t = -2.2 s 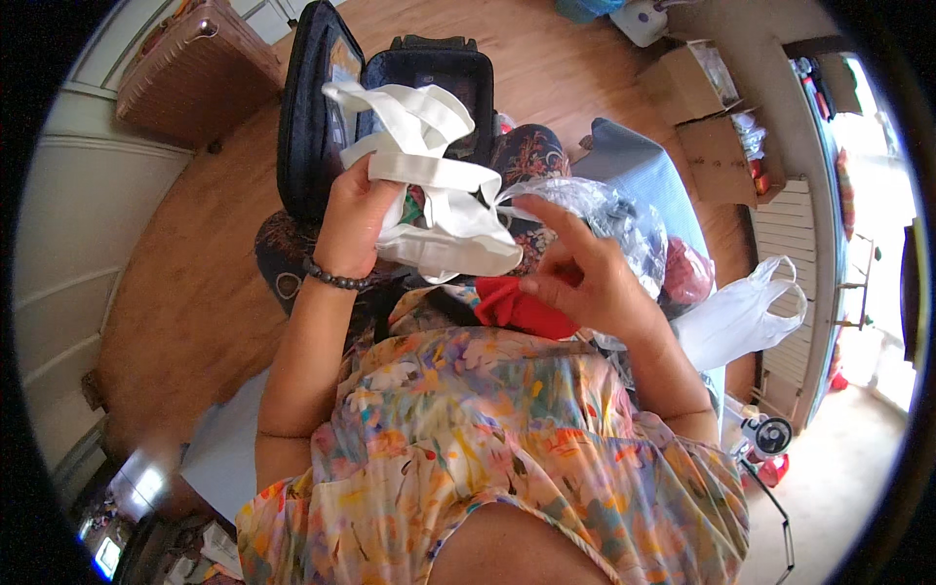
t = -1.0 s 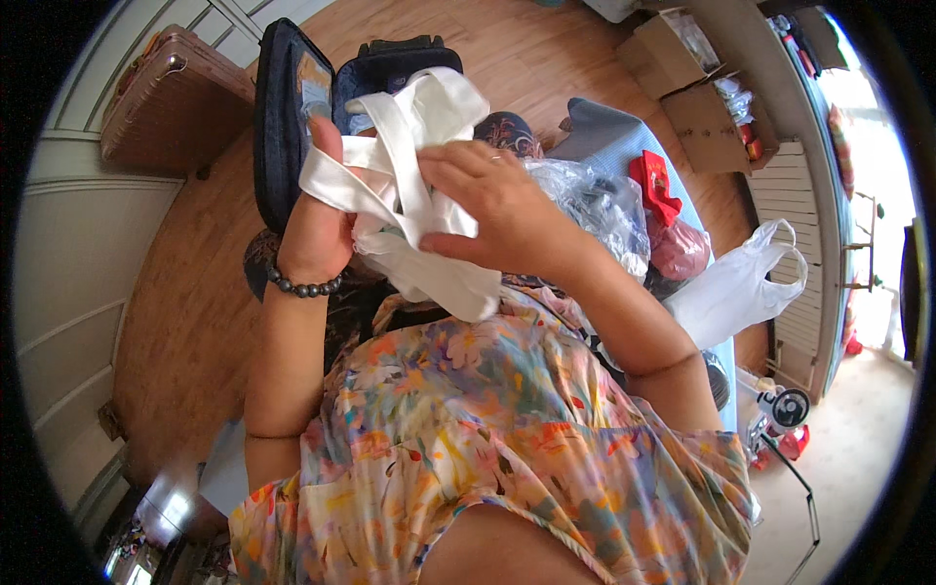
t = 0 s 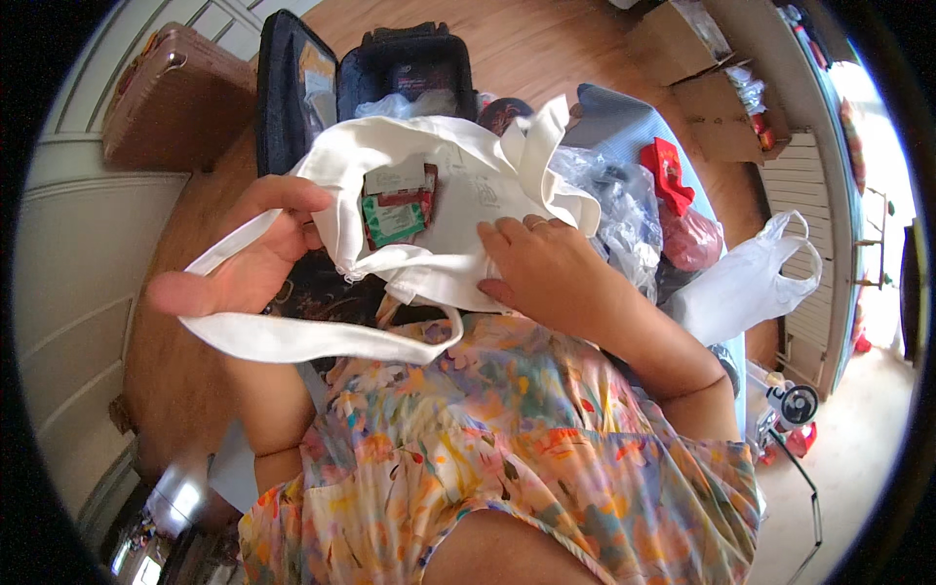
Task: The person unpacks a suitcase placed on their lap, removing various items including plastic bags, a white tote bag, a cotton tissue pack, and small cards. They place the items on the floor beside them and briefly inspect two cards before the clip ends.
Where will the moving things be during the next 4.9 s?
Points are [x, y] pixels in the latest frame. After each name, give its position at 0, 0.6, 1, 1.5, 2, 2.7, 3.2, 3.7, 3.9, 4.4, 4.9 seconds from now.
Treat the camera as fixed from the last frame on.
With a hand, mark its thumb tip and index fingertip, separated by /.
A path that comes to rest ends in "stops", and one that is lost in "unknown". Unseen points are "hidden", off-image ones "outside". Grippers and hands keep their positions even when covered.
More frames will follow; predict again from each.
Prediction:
white canvas tote bag: [446, 219] [420, 248] [410, 241] [418, 244] [425, 227] [427, 220] [401, 239] [409, 238] [417, 236] [425, 235] [332, 230]
red snack packet: [417, 200] [417, 200] [412, 230] [408, 258] [390, 241] hidden hidden hidden hidden [432, 280] [310, 277]
left hand: [142, 301]/[327, 185] [140, 391]/[302, 246] [150, 362]/[330, 250] [128, 375]/[317, 226] [133, 386]/[309, 201] [137, 344]/[339, 187] [140, 354]/[301, 224] [136, 377]/[320, 219] [134, 385]/[324, 209] [148, 428]/[317, 234] [101, 431]/[127, 277]
right hand: [501, 288]/[492, 234] [449, 299]/[435, 267] [402, 277]/[392, 263] [419, 269]/[415, 256] [417, 262]/[418, 252] [377, 248]/[377, 235] [429, 272]/[420, 257] [385, 259]/[370, 244] [412, 278]/[393, 261] [483, 278]/[470, 271] [422, 267]/[392, 226]

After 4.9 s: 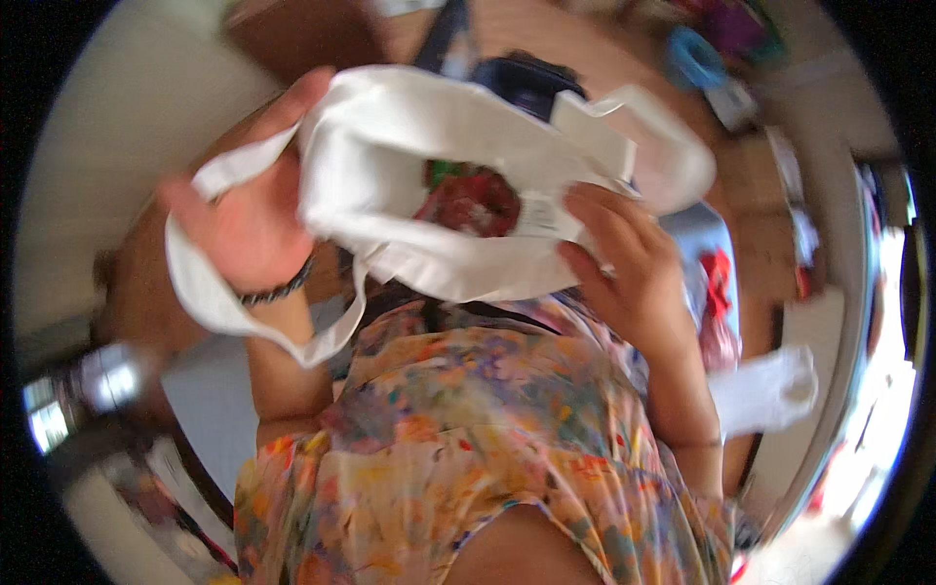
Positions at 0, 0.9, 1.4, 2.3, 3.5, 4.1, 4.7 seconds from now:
white canvas tote bag: [446, 190] [223, 383] [223, 383] [223, 383] [223, 383] hidden hidden
white plastic bag with teal print: [507, 136] [507, 136] [507, 136] [513, 141] [643, 194] [655, 272] [709, 318]
left hand: [138, 203]/[313, 79] [196, 435]/[182, 414] [404, 130]/[385, 105] [401, 142]/[389, 150] [573, 142]/[561, 86] [574, 258]/[573, 256] [588, 246]/[602, 229]
right hand: [568, 248]/[575, 203] [494, 150]/[487, 140] [584, 117]/[582, 117] [543, 159]/[540, 146] [702, 228]/[690, 198] [703, 371]/[703, 343] [780, 375]/[801, 350]

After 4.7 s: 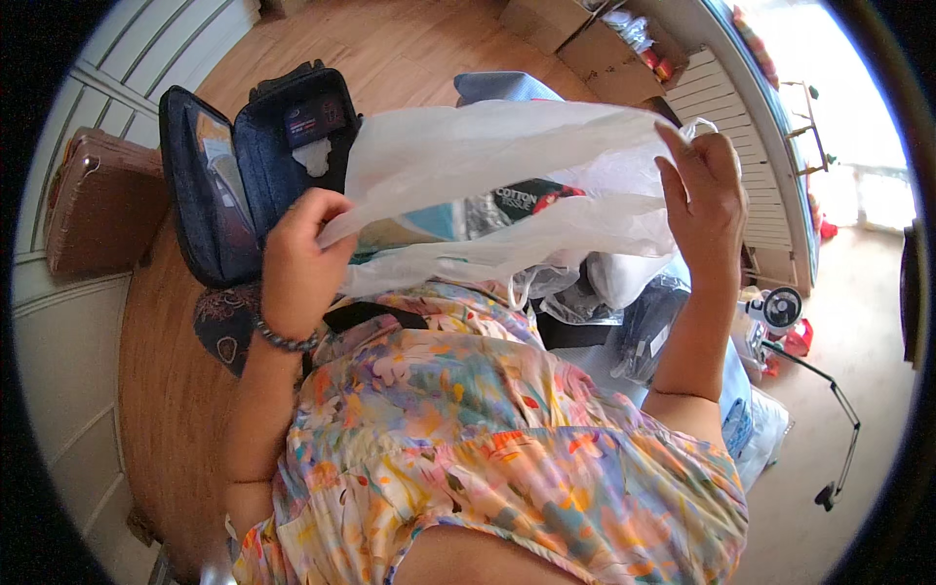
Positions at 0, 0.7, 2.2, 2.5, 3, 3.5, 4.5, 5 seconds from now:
white plastic bag with teal print: [497, 197] [531, 194] [529, 182] [531, 177] [546, 179] [527, 199] [521, 178] [504, 173]
pink, blue and beige patterned packet: [439, 222] [464, 182] [511, 164] [515, 153] [483, 236] [459, 180] [495, 175] [509, 180]
left hand: [354, 234]/[349, 210] [367, 192]/[403, 124] [409, 197]/[432, 105] [416, 190]/[438, 103] [392, 186]/[425, 146] [403, 171]/[422, 165] [407, 183]/[398, 144] [399, 195]/[394, 132]
right hand: [667, 167]/[665, 123] [559, 247]/[551, 229] [541, 162]/[545, 146] [554, 170]/[551, 137] [538, 269]/[514, 248] [548, 196]/[550, 155] [552, 170]/[541, 154] [562, 173]/[555, 151]

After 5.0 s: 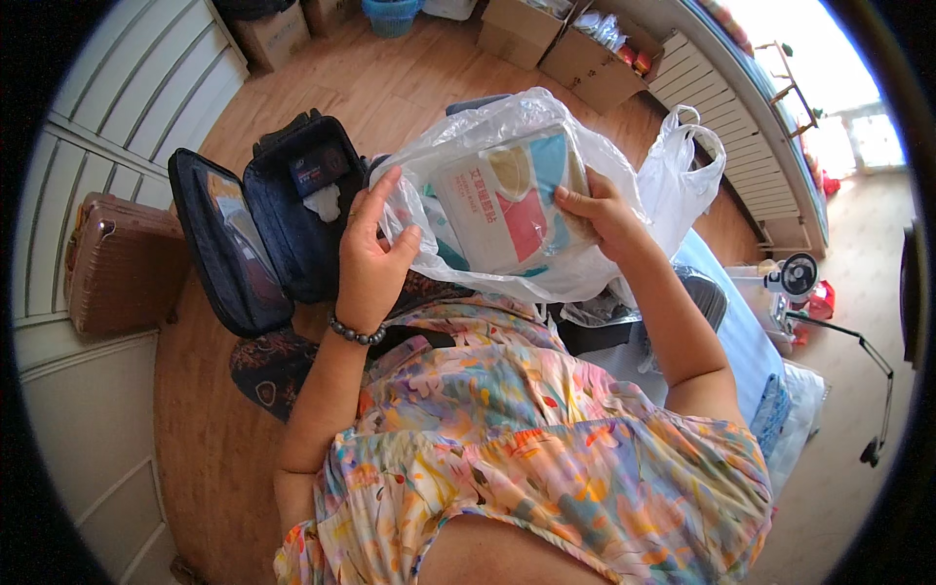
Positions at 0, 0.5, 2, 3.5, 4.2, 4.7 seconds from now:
white canvas tote bag: hidden hidden hidden outside outside [366, 583]
white plastic bag with teal print: [505, 197] [509, 195] [526, 210] [483, 211] [479, 206] [494, 215]
pink, blue and beige patterned packet: [512, 202] [542, 194] [528, 210] hidden hidden hidden
small white packet: [449, 189] [449, 189] hidden [243, 533] hidden hidden
left hand: [414, 231]/[401, 175] [411, 238]/[400, 169] [463, 262]/[471, 180] [258, 532]/[267, 524] outside [372, 580]/outside
right hand: [558, 188]/[549, 168] [573, 192]/[576, 170] [520, 233]/[514, 214] [453, 215]/[444, 210] [441, 216]/[434, 212] [445, 224]/[438, 216]

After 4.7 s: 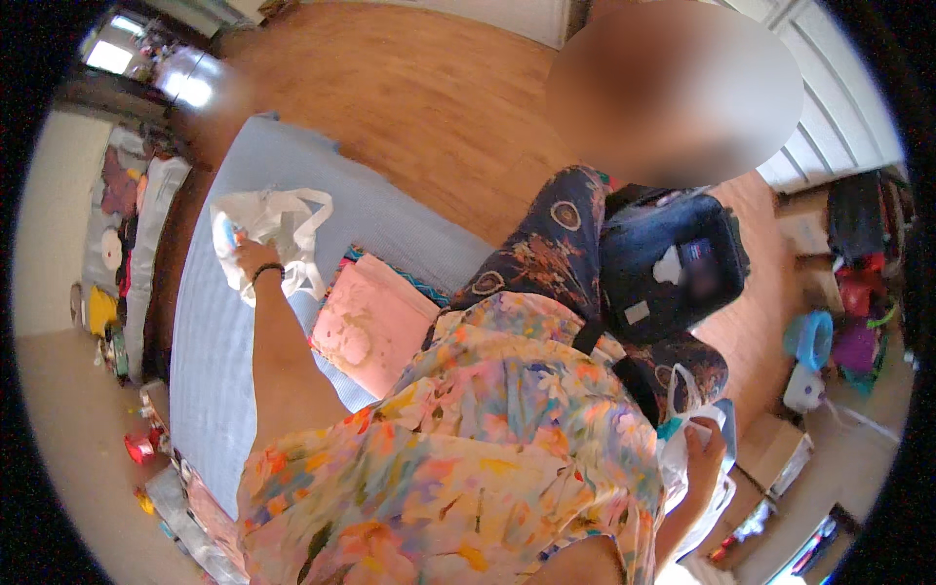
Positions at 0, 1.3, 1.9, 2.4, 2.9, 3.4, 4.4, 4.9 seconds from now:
white plastic bag with teal print: [692, 468] [684, 489] [691, 477] [700, 489] [702, 496] [710, 492] [677, 499] [671, 498]
pink, blue and beige patterned packet: hidden [667, 464] [676, 472] [686, 481] stops
black cotton tissue pack: hidden hidden [648, 491] [648, 491] [640, 485] [683, 519] [709, 519] [724, 509]
left hand: [268, 243]/[247, 244] [728, 456]/[737, 455] [714, 463]/[721, 462] [721, 447]/[728, 439] [690, 467]/[704, 466] [707, 451]/[715, 450] [706, 435]/[710, 433] [697, 421]/[703, 420]
right hand: [692, 430]/[696, 423] [654, 478]/[684, 470] [675, 457]/[695, 453] [665, 533]/[687, 528] [630, 491]/[650, 485] [683, 523]/[685, 520] [741, 505]/[724, 503] [766, 491]/[741, 491]

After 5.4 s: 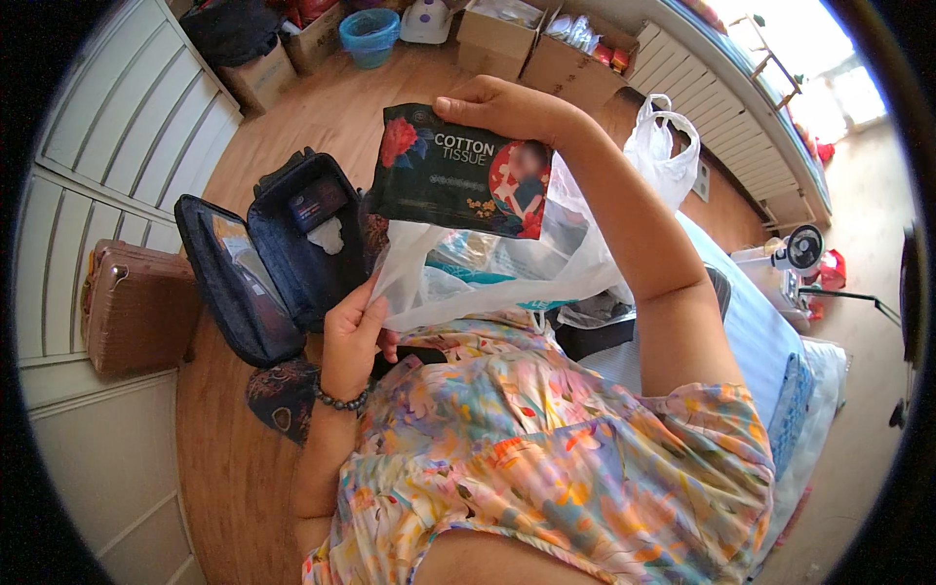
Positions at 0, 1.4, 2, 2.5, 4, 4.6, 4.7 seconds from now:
white plastic bag with teal print: [490, 263] [486, 262] [486, 263] [460, 242] [522, 144] [292, 241] [292, 241]
black cotton tissue pack: [461, 173] [452, 169] [462, 160] [528, 224] hidden hidden hidden
left hand: [381, 298]/[386, 274] [388, 309]/[393, 281] [385, 309]/[390, 281] [378, 302]/[384, 276] [350, 286]/[364, 262] [249, 340]/[222, 336] [252, 342]/[228, 339]
right hand: [429, 108]/[440, 133] [423, 107]/[436, 129] [448, 103]/[451, 122] [532, 183]/[520, 172] [546, 132]/[538, 109] [276, 204]/[278, 206] [279, 211]/[281, 212]

